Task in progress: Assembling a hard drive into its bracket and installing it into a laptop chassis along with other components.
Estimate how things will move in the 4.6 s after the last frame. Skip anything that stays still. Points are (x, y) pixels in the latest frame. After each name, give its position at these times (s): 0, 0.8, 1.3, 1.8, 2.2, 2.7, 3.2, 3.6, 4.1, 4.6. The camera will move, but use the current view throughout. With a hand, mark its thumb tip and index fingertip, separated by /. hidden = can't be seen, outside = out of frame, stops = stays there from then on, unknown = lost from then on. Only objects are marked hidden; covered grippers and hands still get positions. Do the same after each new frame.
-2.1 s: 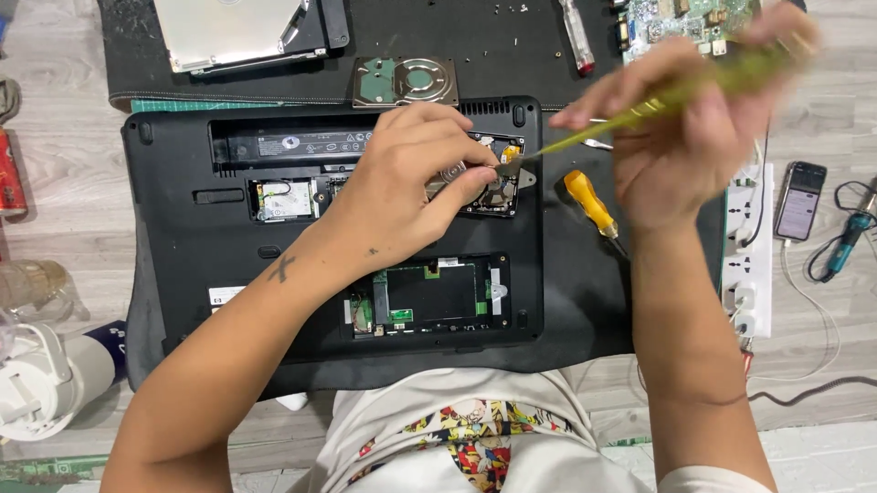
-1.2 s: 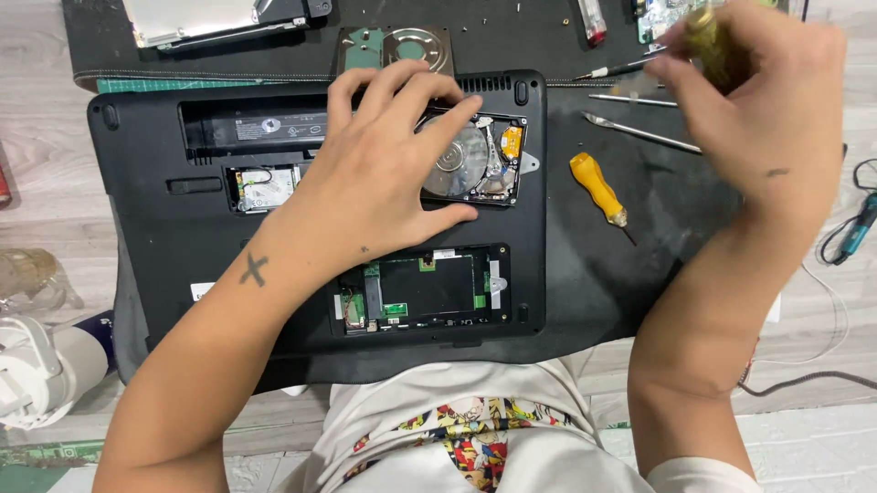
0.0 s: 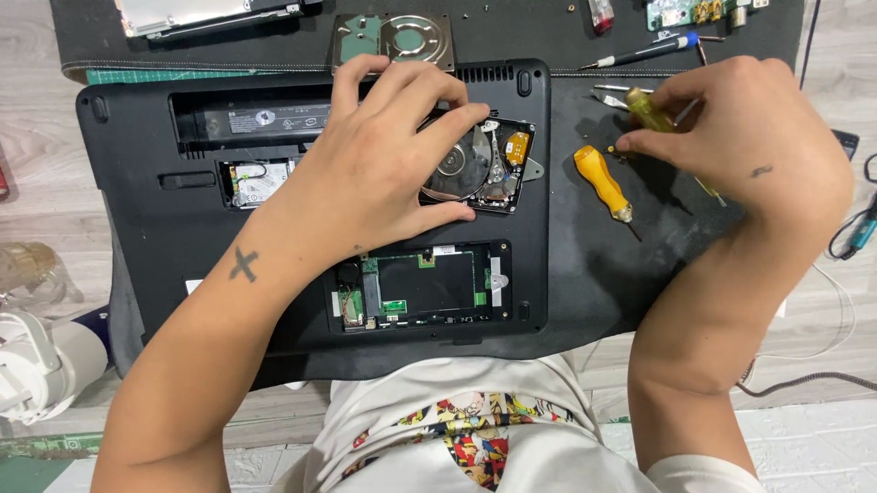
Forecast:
open hard drive in bracket: (469, 160) (467, 162) (486, 172) (486, 172) (481, 167) (479, 166) (478, 167) (478, 166) (479, 165) (502, 178)
long translucent yellow-green screwdriver: (669, 140) (646, 145) (643, 144) (640, 135) (640, 130) (639, 130) (642, 122) (655, 121) (642, 127) (643, 126)
left hand: (468, 222)/(477, 112) (460, 221)/(476, 106) (456, 223)/(501, 135) (456, 222)/(471, 161) (456, 220)/(452, 165) (458, 222)/(452, 164) (457, 219)/(455, 167) (458, 220)/(455, 168) (451, 216)/(452, 164) (484, 214)/(452, 186)
right hand: (623, 142)/(655, 134) (617, 149)/(646, 132) (620, 145)/(645, 127) (624, 138)/(647, 125) (627, 132)/(645, 123) (632, 129)/(646, 123) (650, 125)/(642, 109) (656, 130)/(654, 111) (646, 132)/(658, 121) (595, 212)/(550, 113)

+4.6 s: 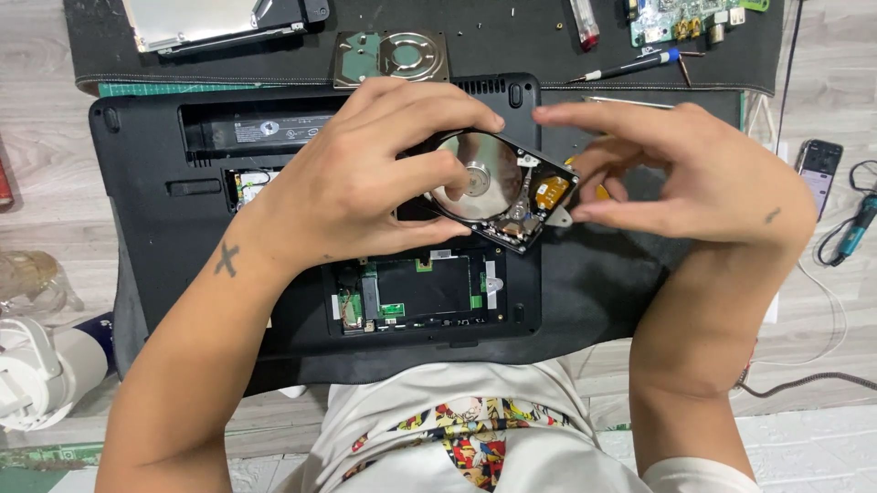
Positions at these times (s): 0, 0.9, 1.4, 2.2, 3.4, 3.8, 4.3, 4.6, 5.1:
open hard drive in bracket: (493, 185) (495, 203) (485, 199) (484, 200) (489, 205) (489, 195) stops
left hand: (477, 219)/(446, 192) (478, 263)/(448, 219) (478, 249)/(447, 210) (481, 242)/(452, 207) (477, 255)/(453, 210) (473, 247)/(451, 202) stops
right hand: (583, 217)/(539, 124) (595, 241)/(564, 155) (582, 224)/(558, 195) (568, 211)/(527, 200) (585, 230)/(574, 241) (578, 239)/(563, 248) (572, 236)/(557, 247) (574, 238)/(554, 248) (576, 241)/(548, 248)

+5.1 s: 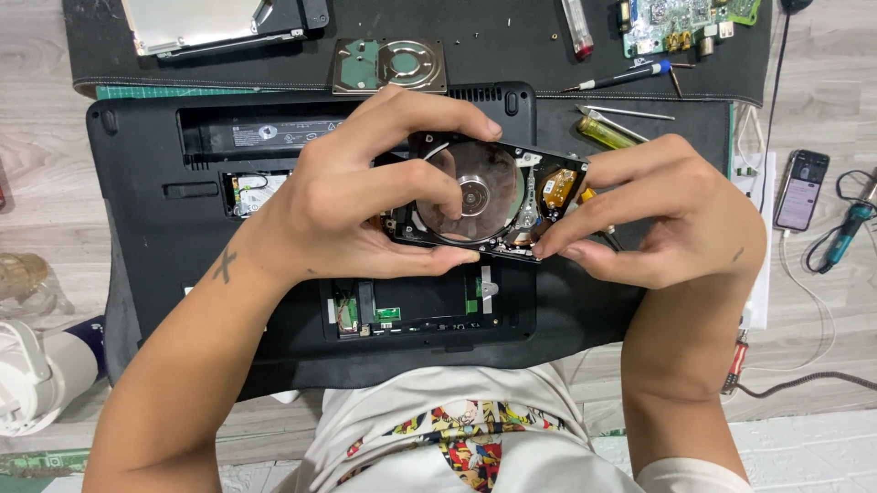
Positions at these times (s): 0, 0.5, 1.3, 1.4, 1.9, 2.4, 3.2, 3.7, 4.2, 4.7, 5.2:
open hard drive in bracket: (485, 199) (484, 194) (485, 196) (484, 196) (483, 179) (482, 157) (467, 170) (467, 177) (470, 183) stops
tiny brass-colored drive part: hidden hidden hidden hidden hidden hidden hidden (591, 160) (576, 161) (558, 162) (535, 164)
left hand: (475, 248)/(447, 210) (471, 249)/(447, 204) (475, 252)/(445, 207) (475, 256)/(445, 208) (484, 244)/(435, 192) (452, 210)/(457, 141) (420, 228)/(452, 133) (417, 227)/(461, 139) (423, 234)/(470, 144) (435, 243)/(448, 124) (424, 245)/(427, 144)
right hand: (572, 245)/(543, 252) (569, 245)/(541, 252) (567, 246)/(538, 249) (567, 246)/(537, 249) (556, 276)/(571, 97) (528, 211)/(537, 104) (532, 203)/(524, 111) (616, 143)/(607, 140) (577, 149)/(576, 148) (571, 124)/(569, 125) (540, 148)/(548, 165)

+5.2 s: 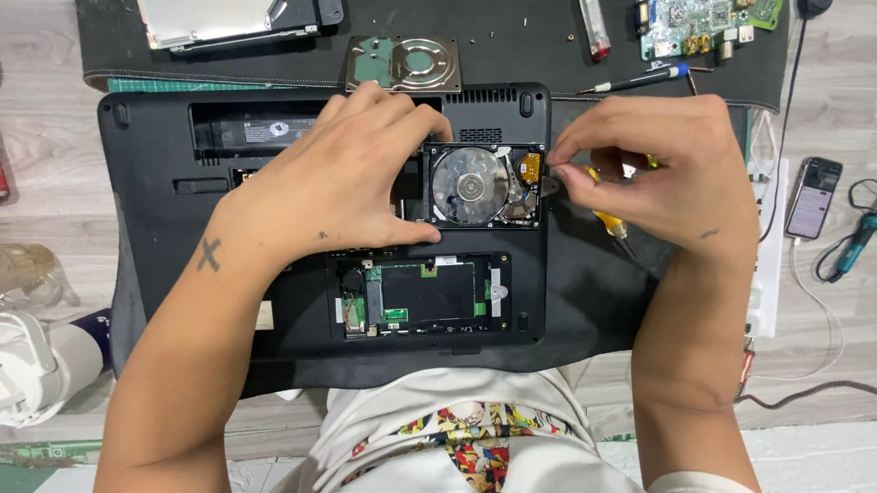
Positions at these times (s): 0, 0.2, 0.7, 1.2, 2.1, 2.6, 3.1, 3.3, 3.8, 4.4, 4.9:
tiny brass-colored drive part: (551, 168) (547, 164) (555, 147) (557, 144) hidden hidden hidden hidden (598, 112) hidden hidden
left hand: (434, 247)/(440, 145) (430, 252)/(440, 147) (430, 254)/(441, 148) (427, 254)/(441, 146) (417, 241)/(437, 140) (413, 239)/(439, 137) (412, 236)/(437, 137) (412, 237)/(437, 138) (413, 235)/(437, 139) (441, 233)/(449, 124) (485, 198)/(484, 169)
right hand: (556, 152)/(564, 169) (551, 153)/(559, 162) (567, 137)/(567, 150) (574, 126)/(568, 143) (580, 129)/(581, 140) (589, 124)/(580, 138) (596, 106)/(608, 119) (608, 101)/(619, 111) (623, 102)/(611, 110) (612, 110)/(608, 124) (621, 119)/(615, 130)

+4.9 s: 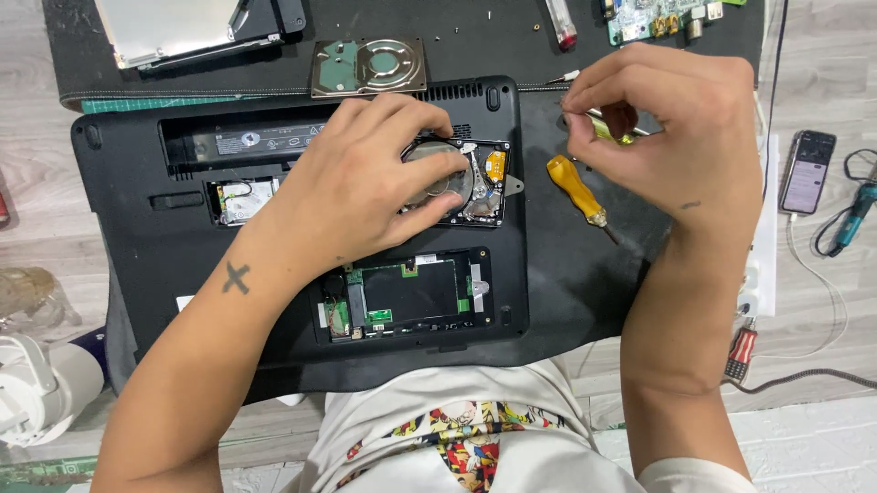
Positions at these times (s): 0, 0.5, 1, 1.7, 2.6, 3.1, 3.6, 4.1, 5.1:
open hard drive in bracket: (452, 181) (450, 182) (442, 184) (442, 184) (442, 184) (442, 184) (442, 184) (442, 181) (384, 229)
tiny brass-colored drive part: hidden hidden hidden (479, 144) (479, 160) hidden hidden hidden (539, 284)
left hand: (456, 193)/(452, 165) (444, 185)/(450, 159) (434, 156)/(436, 147) (463, 151)/(469, 146) (472, 163)/(474, 163) (464, 173)/(472, 157) (454, 204)/(450, 138) (438, 238)/(441, 136) (333, 251)/(425, 38)
right hand: (586, 105)/(579, 117) (584, 107)/(575, 118) (561, 100)/(545, 111) (483, 146)/(499, 128) (489, 151)/(487, 155) (508, 133)/(520, 145) (608, 80)/(612, 80) (581, 96)/(578, 96) (535, 281)/(531, 268)

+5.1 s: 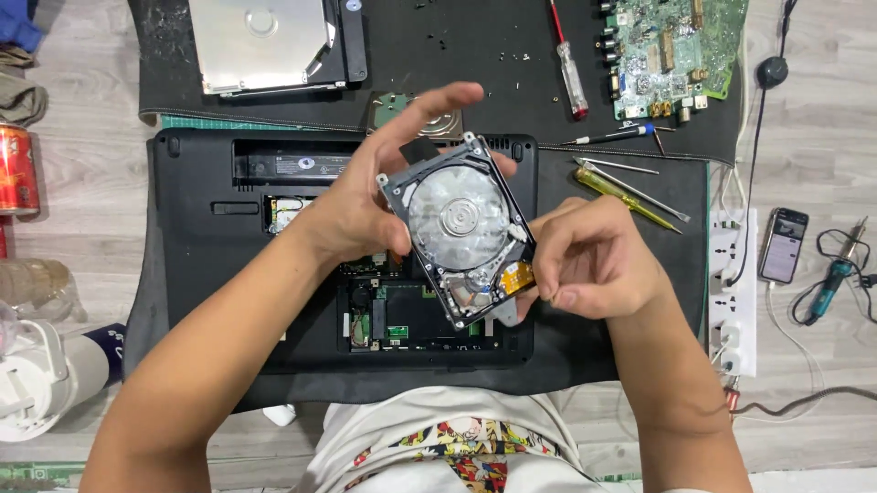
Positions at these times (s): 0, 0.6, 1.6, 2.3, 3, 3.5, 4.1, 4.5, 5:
open hard drive in bracket: (463, 230) (471, 232) (476, 225) (485, 219) (474, 220) (478, 231) (479, 227) (466, 217) (454, 200)
tiny brass-colored drive part: (552, 303) (541, 328) (553, 317) (585, 285) (564, 292) (548, 303) (533, 267) (524, 245) (511, 215)
left hand: (404, 250)/(479, 101) (420, 202)/(496, 169) (425, 191)/(472, 181) (427, 169)/(471, 173) (418, 201)/(497, 180) (427, 203)/(488, 186) (431, 188)/(442, 206) (420, 149)/(488, 186) (402, 154)/(430, 149)
right hand: (550, 298)/(545, 290) (540, 326)/(545, 319) (546, 319)/(550, 309) (584, 285)/(578, 272) (562, 290)/(566, 280) (540, 304)/(552, 297) (557, 283)/(560, 279) (562, 207)/(572, 209) (512, 203)/(523, 210)

